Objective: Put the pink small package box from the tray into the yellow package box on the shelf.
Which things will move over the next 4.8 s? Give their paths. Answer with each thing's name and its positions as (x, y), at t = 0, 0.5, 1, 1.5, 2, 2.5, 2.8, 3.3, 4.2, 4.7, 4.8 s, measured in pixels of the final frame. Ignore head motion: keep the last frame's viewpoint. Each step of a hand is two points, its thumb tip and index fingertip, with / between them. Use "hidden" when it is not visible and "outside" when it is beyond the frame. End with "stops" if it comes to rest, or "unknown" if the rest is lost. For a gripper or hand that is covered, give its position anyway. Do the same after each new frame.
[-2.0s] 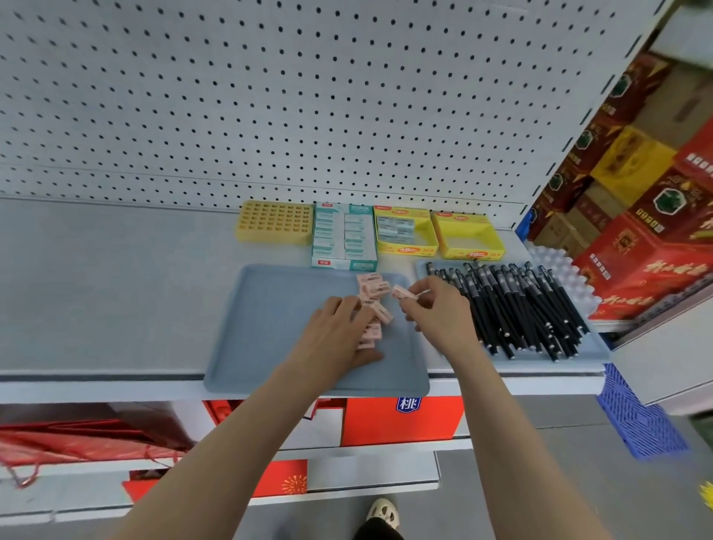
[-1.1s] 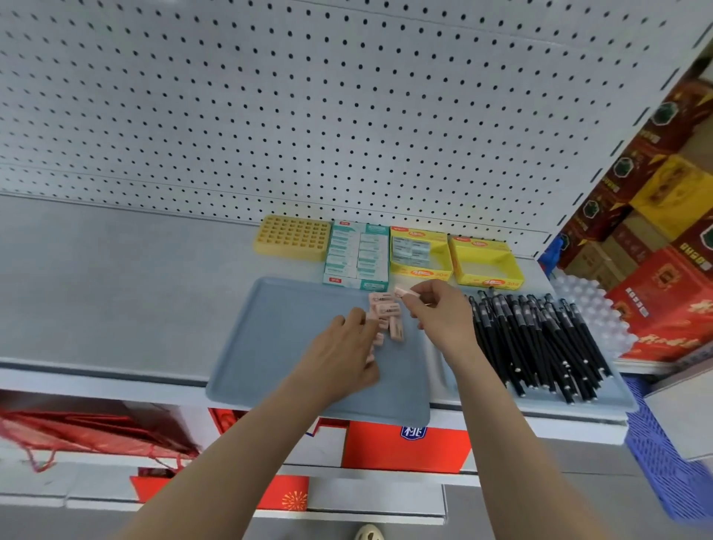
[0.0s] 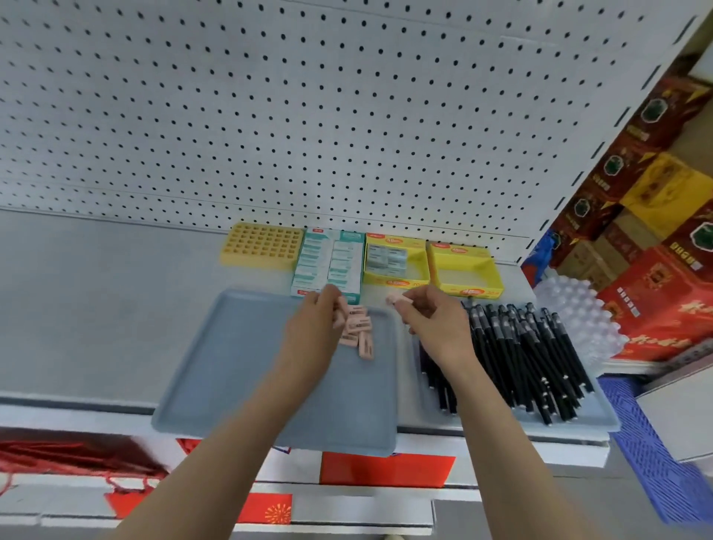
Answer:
small pink box: (398, 299) (472, 264) (449, 261) (439, 265) (439, 270) (440, 275) (442, 275) (444, 278) (439, 273) stops
handful of small pink boxes: (340, 310) (422, 265) (412, 243) (405, 241) (393, 235) (402, 243) stops
left hand: (337, 309)/(339, 304) (428, 253)/(423, 250) (427, 249)/(418, 234) (421, 245)/(410, 235) (404, 236)/(396, 229) (416, 246)/(407, 236) (413, 247)/(405, 237) (419, 246)/(410, 237) (413, 249)/(406, 240) (421, 252)/(410, 242) (424, 252)/(413, 242)
right hand: (393, 298)/(402, 301) (484, 266)/(483, 262) (460, 262)/(455, 257) (440, 264)/(439, 258) (446, 273)/(448, 263) (449, 273)/(430, 261) (447, 284)/(454, 279) (448, 283)/(451, 275) (443, 273)/(443, 267) (440, 251)/(434, 253) (435, 243)/(430, 247)

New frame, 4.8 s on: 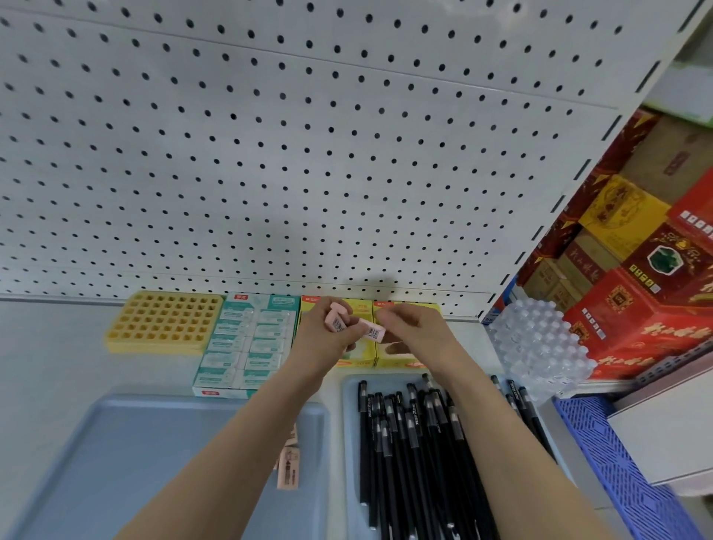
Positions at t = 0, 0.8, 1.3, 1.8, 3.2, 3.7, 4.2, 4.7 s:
handful of small pink boxes: (340, 320) (355, 332) (344, 323) (345, 322) (354, 331) (342, 332) (349, 335) (353, 331)
small pink box: (373, 331) (419, 348) (411, 345) (401, 345) hidden hidden hidden hidden
small pink box: hidden hidden hidden hidden (393, 309) (392, 334) (386, 345) hidden
left hand: (365, 327)/(351, 316) (356, 329)/(367, 318) (347, 317)/(356, 315) (348, 317)/(354, 315) (365, 332)/(361, 318) (349, 331)/(347, 326) (357, 331)/(353, 324) (378, 324)/(373, 319)
right hand: (378, 316)/(373, 318) (425, 352)/(419, 342) (430, 337)/(410, 331) (409, 351)/(400, 342) (401, 304)/(403, 308) (403, 341)/(398, 332) (389, 352)/(389, 348) (392, 327)/(395, 323)

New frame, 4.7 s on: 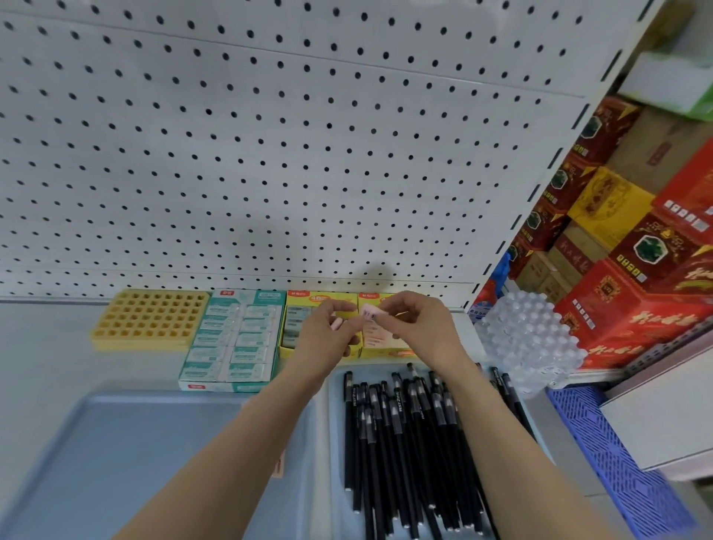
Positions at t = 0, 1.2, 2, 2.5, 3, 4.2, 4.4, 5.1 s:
handful of small pink boxes: (338, 323) (329, 320) (341, 327) (324, 316) (335, 324) (332, 327) hidden hidden
small pink box: (371, 313) (398, 319) (393, 321) hidden hidden hidden hidden hidden
small pink box: hidden hidden hidden (359, 317) (409, 323) (409, 322) (395, 334) hidden
left hand: (361, 315)/(357, 310) (334, 325)/(341, 306) (346, 332)/(351, 302) (337, 318)/(339, 300) (342, 336)/(350, 313) (345, 329)/(351, 307) (350, 340)/(367, 325) (347, 348)/(372, 331)
right hand: (375, 318)/(378, 314) (398, 319)/(392, 310) (399, 314)/(389, 314) (364, 331)/(365, 313) (426, 324)/(414, 319) (409, 315)/(406, 308) (405, 339)/(400, 330) (397, 333)/(396, 327)

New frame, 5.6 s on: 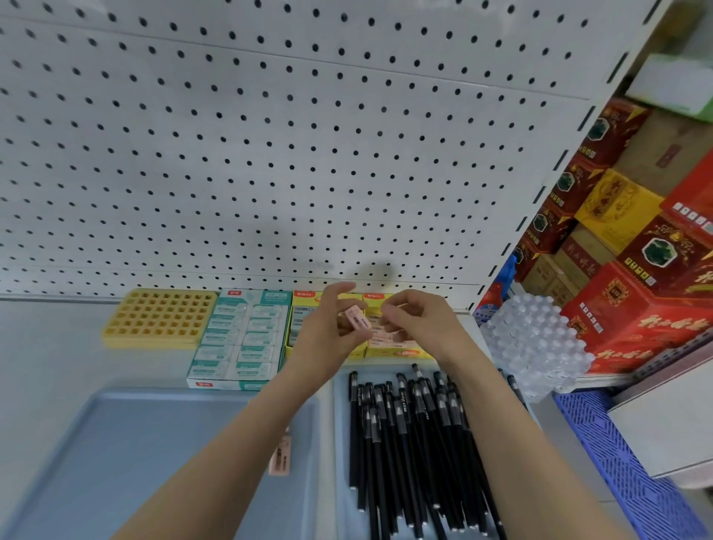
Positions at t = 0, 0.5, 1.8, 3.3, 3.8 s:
small pink box: (359, 318) (413, 314) hidden hidden hidden
bunch of small pink boxes: (280, 455) (280, 455) (280, 455) (261, 480) (251, 461)
left hand: (369, 332)/(357, 290) (365, 352)/(373, 334) (271, 382)/(277, 363) (290, 461)/(259, 414) (275, 438)/(266, 414)
right hand: (385, 310)/(384, 310) (410, 320)/(404, 307) (336, 355)/(327, 351) (287, 405)/(294, 401) (277, 401)/(291, 400)

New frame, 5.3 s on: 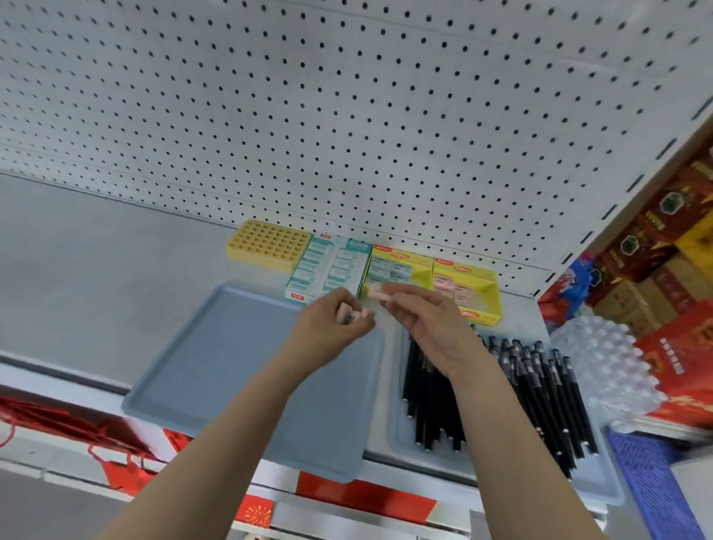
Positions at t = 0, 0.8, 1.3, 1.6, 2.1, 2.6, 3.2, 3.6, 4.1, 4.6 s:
small pink box: (379, 293) (489, 285) (464, 288) hidden hidden hidden hidden hidden hidden hidden
bunch of small pink boxes: (352, 315) (420, 274) (412, 275) (415, 275) (410, 271) (410, 278) (420, 282) (421, 281) (417, 284) (420, 287)
small pink box: hidden hidden hidden hidden hidden hidden (449, 284) (475, 299) (465, 301) (468, 296)
left hand: (374, 320)/(358, 317) (438, 276)/(436, 271) (428, 278)/(428, 269) (426, 280)/(427, 267) (435, 267)/(426, 273) (414, 279)/(422, 271) (441, 285)/(434, 270) (421, 278)/(433, 275) (424, 283)/(430, 271) (426, 285)/(433, 272)
right hand: (393, 300)/(386, 290) (499, 288)/(496, 280) (469, 286)/(461, 282) (469, 276)/(459, 273) (463, 290)/(455, 284) (446, 295)/(446, 287) (456, 276)/(454, 277) (483, 290)/(475, 289) (471, 304)/(468, 298) (473, 297)/(473, 284)

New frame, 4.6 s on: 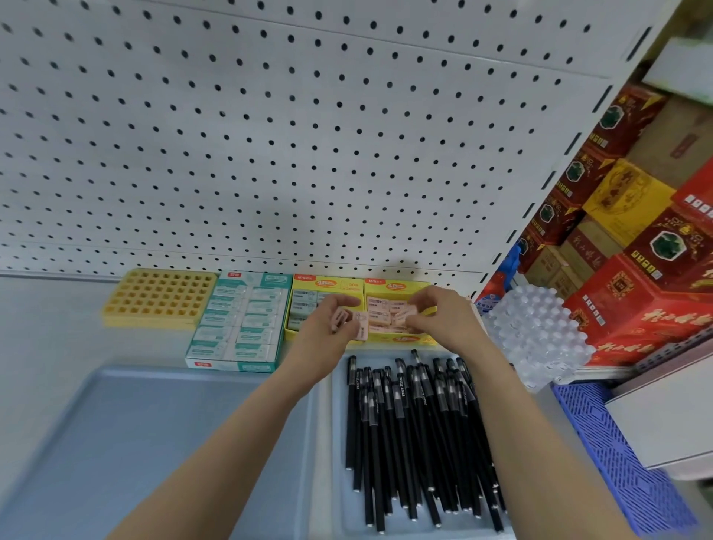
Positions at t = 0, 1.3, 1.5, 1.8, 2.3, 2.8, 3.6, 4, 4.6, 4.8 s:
bunch of small pink boxes: (350, 323) (337, 321) (336, 323) (341, 322) (353, 321) (355, 320) (358, 318) (354, 318) (360, 317) (369, 314)
small pink box: hidden hidden hidden hidden hidden (419, 299) (400, 316) (403, 318) hidden hidden
left hand: (356, 319)/(361, 304) (337, 316)/(347, 313) (345, 318)/(355, 316) (344, 316)/(348, 306) (353, 320)/(346, 308) (345, 331)/(371, 303) (359, 321)/(368, 302) (358, 320)/(364, 302) (359, 320)/(360, 287) (368, 315)/(363, 286)
right hand: (410, 319)/(408, 304) (388, 320)/(389, 319) (387, 320)/(385, 320) (388, 327)/(387, 321) (374, 304)/(374, 310) (420, 290)/(419, 290) (400, 317)/(397, 316) (411, 315)/(410, 310) (400, 301)/(394, 302) (374, 311)/(373, 308)

